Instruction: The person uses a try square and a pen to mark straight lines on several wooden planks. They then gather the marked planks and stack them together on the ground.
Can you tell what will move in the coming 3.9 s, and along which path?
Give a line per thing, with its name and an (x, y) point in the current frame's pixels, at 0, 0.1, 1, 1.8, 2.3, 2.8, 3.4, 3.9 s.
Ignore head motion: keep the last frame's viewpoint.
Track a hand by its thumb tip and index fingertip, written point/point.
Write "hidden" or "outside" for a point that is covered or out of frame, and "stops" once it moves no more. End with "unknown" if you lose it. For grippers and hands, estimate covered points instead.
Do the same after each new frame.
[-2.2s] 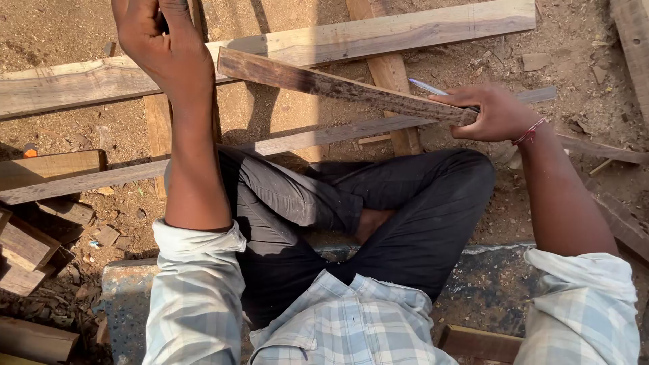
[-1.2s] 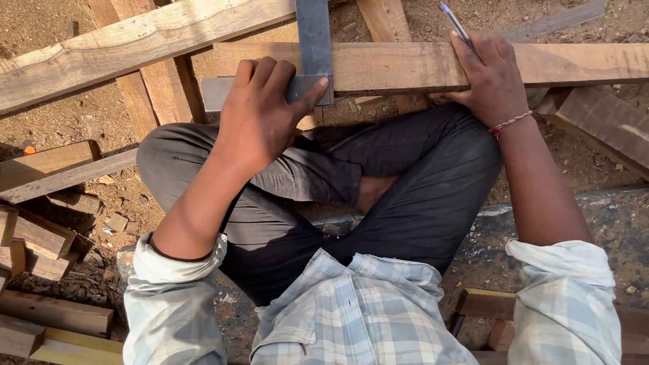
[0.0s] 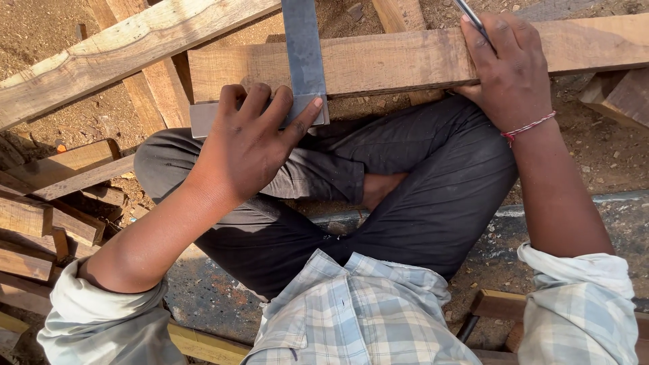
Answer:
ballpoint pen: (475, 22) (473, 21) (475, 30) (473, 38) (472, 36) (468, 31) stops
left hand: (277, 129)/(316, 96) (275, 128)/(316, 96) (273, 132)/(320, 98) (268, 140)/(319, 104) (268, 136)/(319, 102) stops
right hand: (456, 79)/(471, 28) (455, 78)/(470, 28) (458, 85)/(468, 31) (453, 89)/(469, 38) (450, 87)/(468, 35) (452, 91)/(467, 36) stops

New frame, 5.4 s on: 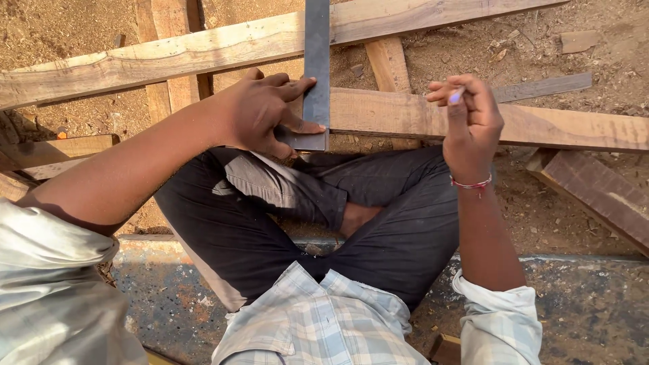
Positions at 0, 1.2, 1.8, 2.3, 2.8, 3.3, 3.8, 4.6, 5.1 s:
metal try square: (316, 89) (318, 89) (319, 88) (319, 95) (324, 96) (324, 96) (326, 98) stops
ballpoint pen: (456, 96) (372, 86) (393, 70) (387, 87) (383, 88) (381, 87) (397, 88) (379, 119) (374, 114)
left hand: (288, 163)/(321, 130) (289, 163)/(324, 129) (282, 150)/(320, 125) (291, 149)/(318, 116) (298, 149)/(324, 120) (298, 151)/(327, 118) (294, 162)/(325, 135) (293, 164)/(322, 138) (290, 167)/(321, 140)
right hand: (451, 95)/(461, 73) (365, 87)/(365, 81) (382, 79)/(380, 70) (381, 79)/(384, 76) (379, 81)/(384, 78) (380, 82)/(384, 78) (385, 91)/(388, 81) (373, 115)/(369, 110) (369, 113)/(365, 106)

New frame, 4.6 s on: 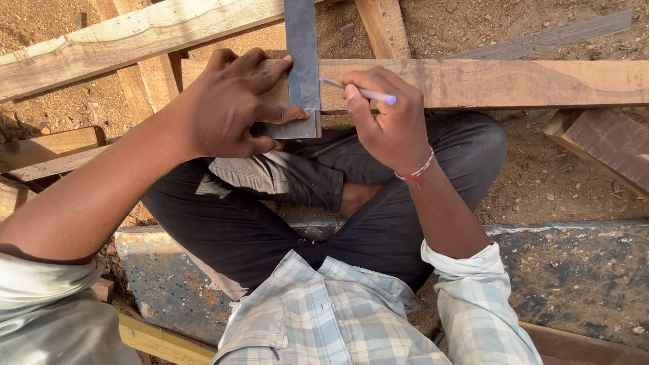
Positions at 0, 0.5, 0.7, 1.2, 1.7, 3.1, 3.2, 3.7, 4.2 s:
metal try square: (302, 73) (301, 75) (301, 74) (259, 38) outside (91, 36) (91, 36) hidden hidden
ballpoint pen: (357, 91) (351, 87) (384, 125) (450, 36) (456, 38) hidden hidden hidden outside
tan wooden plank: (434, 83) (434, 83) (434, 83) (434, 83) (434, 83) (358, 193) (330, 215) outside outside
left hand: (271, 147)/(299, 116) (267, 151)/(298, 120) (269, 151)/(301, 114) (227, 93)/(252, 60) (173, 37)/(174, 16) (116, 292)/outside (75, 292)/outside (150, 230)/(76, 254) (3, 252)/(26, 265)
right hand: (349, 88)/(345, 81) (344, 86)/(340, 78) (371, 123)/(364, 126) (445, 37)/(439, 19) (455, 39)/(452, 17) (524, 107)/(517, 91) (498, 130)/(496, 102) unknown

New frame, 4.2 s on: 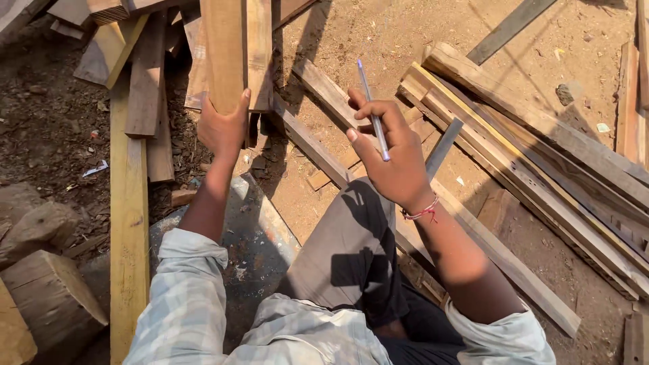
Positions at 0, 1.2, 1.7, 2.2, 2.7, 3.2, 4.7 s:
metal try square: hidden (448, 144) (443, 145) (480, 139) (492, 115) (377, 82) (378, 79)
ballpoint pen: (373, 109) (447, 236) hidden hidden hidden (487, 247) (456, 187)
grey-brown wooden plank: (340, 174) (340, 174) (465, 225) (472, 235) (498, 239) (506, 238) (464, 142)
left hand: (250, 93)/(219, 99) (402, 162)/(412, 152) (396, 158)/(405, 149) (416, 163)/(433, 150) (440, 166)/(456, 149) (353, 135)/(349, 110) (365, 125)/(361, 109)
right hand: (351, 133)/(358, 116) (417, 257)/(432, 245) (414, 260)/(431, 247) (425, 253)/(423, 237) (440, 251)/(441, 234) (462, 275)/(470, 246) (413, 201)/(443, 181)

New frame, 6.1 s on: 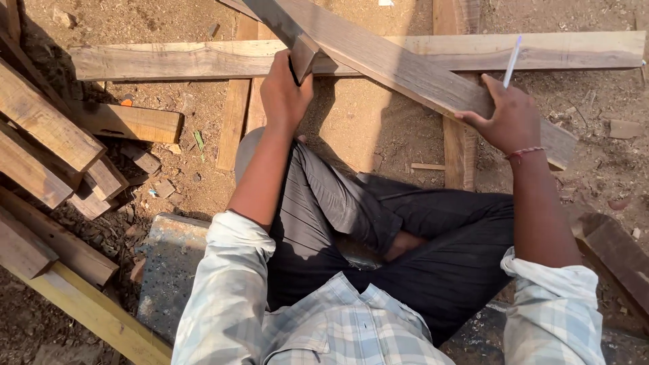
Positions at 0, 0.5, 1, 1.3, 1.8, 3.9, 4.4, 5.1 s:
metal try square: (286, 32) (362, 40) (355, 48) (355, 92) (423, 140) (423, 140) (423, 140) (394, 144)
ballpoint pen: (512, 63) (581, 97) (564, 106) (573, 88) (564, 91) outside (586, 142) (545, 111)
grey-brown wooden plank: (370, 56) (364, 52) (363, 60) (336, 44) (325, 35) outside (331, 77) (341, 76)
left hand: (305, 65)/(288, 51) (325, 95)/(316, 70) (324, 102)/(310, 84) (336, 154)/(330, 131) (362, 112)/(376, 67) unknown
right hand: (454, 119)/(489, 78) (511, 153)/(546, 111) (508, 148)/(536, 110) (512, 141)/(541, 99) (497, 141)/(533, 101) outside (536, 185)/(561, 152) (527, 168)/(531, 129)

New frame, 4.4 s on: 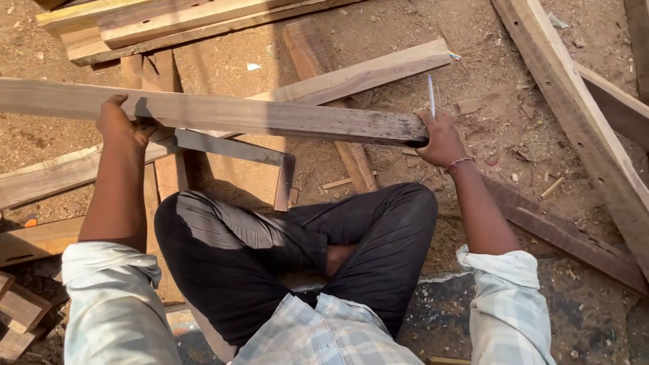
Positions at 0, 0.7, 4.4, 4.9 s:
metal try square: (248, 154) (256, 149) (345, 83) (347, 86)
ballpoint pen: (431, 97) (396, 84) hidden hidden
grey-brown wooden plank: (203, 112) (217, 108) hidden (254, 130)
left hand: (122, 95)/(122, 106) (287, 203)/(267, 200) (297, 147)/(314, 131) (296, 147)/(315, 131)
right hand: (414, 145)/(418, 112) (403, 134)/(395, 101) unknown

